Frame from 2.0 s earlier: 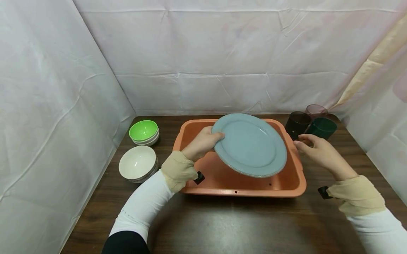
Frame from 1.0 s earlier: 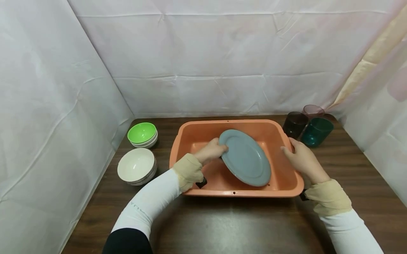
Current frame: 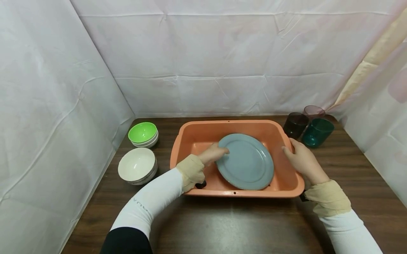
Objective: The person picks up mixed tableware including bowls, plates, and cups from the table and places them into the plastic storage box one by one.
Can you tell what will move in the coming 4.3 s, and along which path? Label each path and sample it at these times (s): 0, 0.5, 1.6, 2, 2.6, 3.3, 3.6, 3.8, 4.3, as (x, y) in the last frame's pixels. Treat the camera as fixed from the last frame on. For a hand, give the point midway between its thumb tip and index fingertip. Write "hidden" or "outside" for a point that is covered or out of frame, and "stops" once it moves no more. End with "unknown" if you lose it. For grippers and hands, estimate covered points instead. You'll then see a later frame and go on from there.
left hand: (228, 149) (225, 150) (224, 149) (226, 148) (200, 121) (171, 138) (158, 142) (142, 145) (117, 156)

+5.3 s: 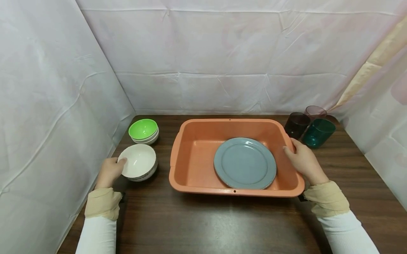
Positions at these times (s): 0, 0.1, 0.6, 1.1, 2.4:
white bowl with dark rim: (137, 161) (137, 161) (138, 161) (136, 158) (154, 139)
left hand: (120, 162) (119, 161) (118, 158) (116, 151) (135, 136)

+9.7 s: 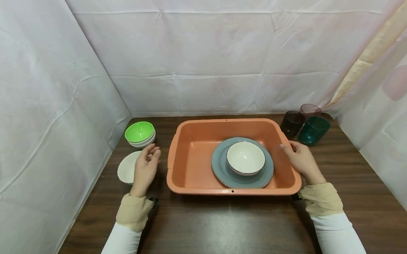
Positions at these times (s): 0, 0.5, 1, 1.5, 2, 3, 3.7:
white bowl with dark rim: (128, 168) (128, 168) (128, 168) (137, 168) (138, 167) (146, 147) (175, 140)
left hand: (154, 148) (110, 154) (110, 165) (123, 172) (123, 172) (130, 149) (160, 139)
right hand: (284, 143) (285, 143) (284, 143) (284, 143) (283, 143) (283, 142) (296, 134)

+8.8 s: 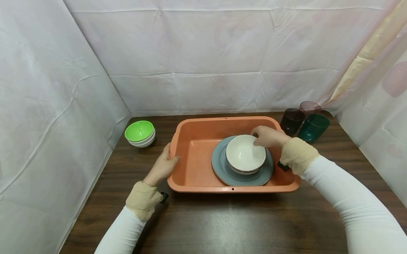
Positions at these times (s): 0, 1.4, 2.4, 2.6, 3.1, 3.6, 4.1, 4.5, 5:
left hand: (174, 149) (173, 149) (174, 150) (174, 149) (168, 144) (130, 122) (122, 134) (125, 141) (124, 141)
right hand: (252, 142) (254, 130) (281, 138) stops

